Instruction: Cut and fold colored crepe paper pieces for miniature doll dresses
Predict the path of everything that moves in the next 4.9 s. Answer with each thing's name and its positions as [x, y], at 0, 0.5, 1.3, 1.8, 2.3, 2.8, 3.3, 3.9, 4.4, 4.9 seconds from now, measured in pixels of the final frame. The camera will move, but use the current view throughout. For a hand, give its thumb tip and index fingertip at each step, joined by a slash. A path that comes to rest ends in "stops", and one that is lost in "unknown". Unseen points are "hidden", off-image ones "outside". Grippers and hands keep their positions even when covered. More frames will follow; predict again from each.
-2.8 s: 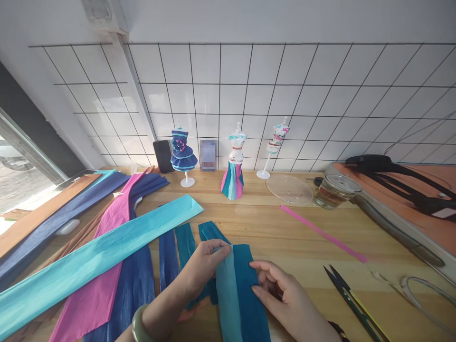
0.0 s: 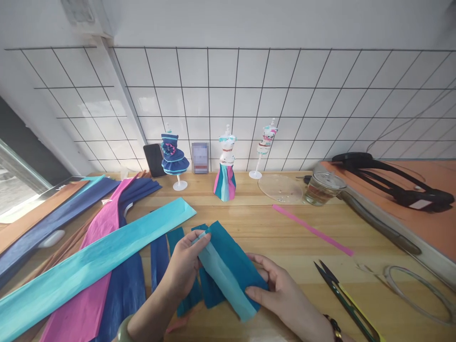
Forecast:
light blue crepe paper piece: [226, 279] [224, 268] [237, 255] [236, 256] [237, 256] [238, 256] [237, 255] [238, 255] [246, 249] [254, 242]
dark teal crepe paper piece: [238, 261] [234, 250] [239, 238] [238, 239] [239, 239] [240, 238] [239, 236] [241, 234] [248, 230] [257, 226]
dark teal crepe paper strip: [200, 229] [200, 229] [200, 229] [200, 229] [200, 229] [200, 229] [200, 229] [200, 229] [200, 229] [237, 264]
left hand: [212, 233]/[211, 240] [210, 230]/[209, 236] [213, 234]/[213, 238] [213, 234]/[210, 244] [214, 235]/[212, 242] [217, 237]/[212, 242] [218, 237]/[214, 241] [221, 240]/[214, 241] [223, 244]/[220, 240] [227, 263]/[235, 253]
right hand: [246, 288]/[241, 258] [254, 272]/[249, 247] [270, 244]/[269, 231] [270, 245]/[269, 230] [272, 243]/[269, 230] [271, 244]/[270, 230] [272, 243]/[273, 229] [273, 242]/[271, 229] [279, 239]/[276, 226] [282, 237]/[281, 223]

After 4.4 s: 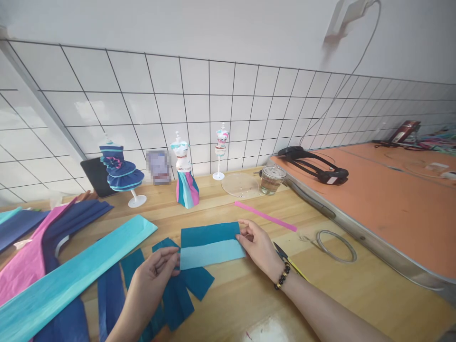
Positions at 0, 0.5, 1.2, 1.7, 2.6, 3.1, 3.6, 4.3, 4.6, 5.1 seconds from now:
light blue crepe paper piece: [212, 254] [220, 244] [215, 244] stops
dark teal crepe paper piece: [210, 234] [220, 227] stops
dark teal crepe paper strip: [195, 276] [191, 274] [161, 253] [150, 258] stops
thin roll of double-sided tape: [336, 246] [336, 246] [336, 246] [342, 248] [211, 265] [221, 257] [220, 251] [224, 247] [220, 251] [221, 240]
left hand: [183, 257]/[181, 252] [189, 276]/[198, 262] [191, 276]/[181, 289] [187, 270]/[183, 281] [191, 287]/[184, 285] [175, 260]/[169, 242] [190, 276]/[189, 280] [184, 267]/[193, 277] [191, 275]/[194, 267] [183, 265]/[186, 277]
right hand: [238, 235]/[236, 223] [242, 232]/[241, 219] [254, 234]/[251, 224] [339, 255]/[338, 262] [212, 280]/[212, 289] [220, 272]/[216, 272] [223, 268]/[213, 271] [226, 264]/[220, 265] [223, 268]/[214, 270] [228, 262]/[217, 261]

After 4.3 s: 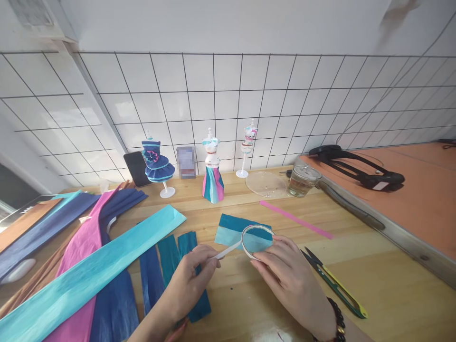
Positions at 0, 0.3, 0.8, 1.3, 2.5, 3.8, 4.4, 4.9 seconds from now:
thin roll of double-sided tape: [259, 243] [255, 246] [255, 236] [255, 237] [240, 260] [243, 255] [246, 251] [244, 251]
left hand: [218, 256]/[225, 267] [224, 265]/[226, 258] [217, 255]/[218, 266] [212, 251]/[214, 251] [222, 261]/[218, 257] [190, 234]/[191, 258] [213, 244]/[219, 239] [229, 262]/[233, 249]
right hand: [260, 260]/[253, 260] [257, 263]/[248, 264] [262, 258]/[250, 256] [263, 256]/[257, 257] [246, 283]/[237, 287] [248, 274]/[241, 281] [251, 271]/[242, 276] [251, 271]/[241, 274]

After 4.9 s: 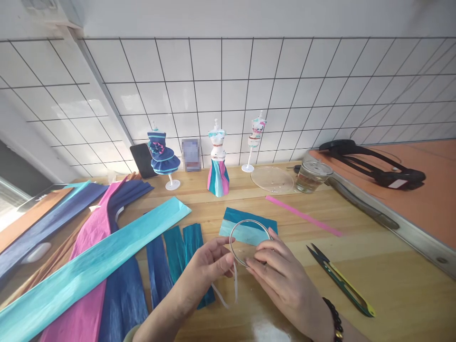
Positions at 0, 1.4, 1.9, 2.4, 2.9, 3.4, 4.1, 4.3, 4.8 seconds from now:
thin roll of double-sided tape: [250, 244] [251, 238] [259, 234] [269, 230] [268, 234] [263, 241] [248, 287] [251, 298] [251, 300]
left hand: [234, 254]/[238, 241] [222, 247]/[224, 232] [235, 257]/[235, 253] [245, 284]/[242, 269] [241, 263]/[252, 264] [240, 275]/[238, 275] [242, 289]/[230, 306] [226, 263]/[227, 264] [209, 252]/[209, 254]
right hand: [256, 264]/[246, 266] [260, 261]/[250, 258] [263, 256]/[250, 251] [267, 249]/[256, 245] [266, 249]/[257, 244] [261, 254]/[250, 253] [238, 312]/[239, 314] [251, 309]/[245, 312] [252, 242]/[247, 252]

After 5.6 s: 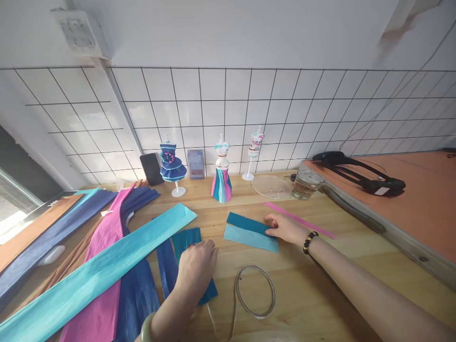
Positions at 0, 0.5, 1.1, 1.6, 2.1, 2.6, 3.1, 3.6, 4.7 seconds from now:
light blue crepe paper piece: [251, 238] [250, 239] [253, 247] [254, 268] [251, 287] stops
dark teal crepe paper piece: [252, 225] [250, 225] [246, 238] [250, 252] [236, 253] [230, 259] stops
narrow pink crepe paper strip: [299, 219] [299, 219] [299, 219] [299, 219] [296, 209] [272, 224] [246, 261] [242, 253] [240, 230]
left hand: [213, 247]/[212, 255] [215, 249]/[215, 254] [218, 251]/[220, 240] [229, 264]/[243, 246] [222, 256]/[228, 242] [225, 255]/[225, 229] [231, 244]/[234, 243] [222, 239]/[226, 244] [205, 227]/[210, 236]
right hand: [268, 230]/[266, 223] [269, 236]/[268, 235] [264, 237]/[260, 243] [265, 252]/[254, 258] [277, 216]/[272, 210] [272, 221]/[265, 221] [238, 251]/[231, 253] [236, 257]/[235, 264] [263, 227]/[265, 237]

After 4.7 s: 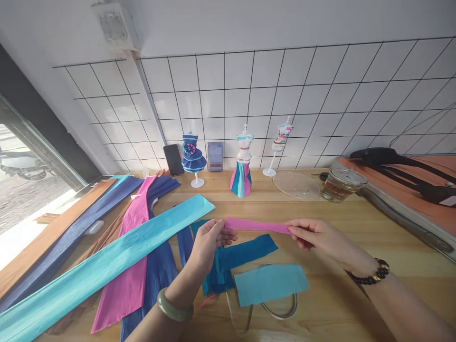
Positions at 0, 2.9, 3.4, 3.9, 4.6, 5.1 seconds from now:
narrow pink crepe paper strip: [262, 226] [351, 250] stops
wide folded magenta crepe paper: [131, 252] hidden hidden [401, 221] [264, 250] [246, 277]

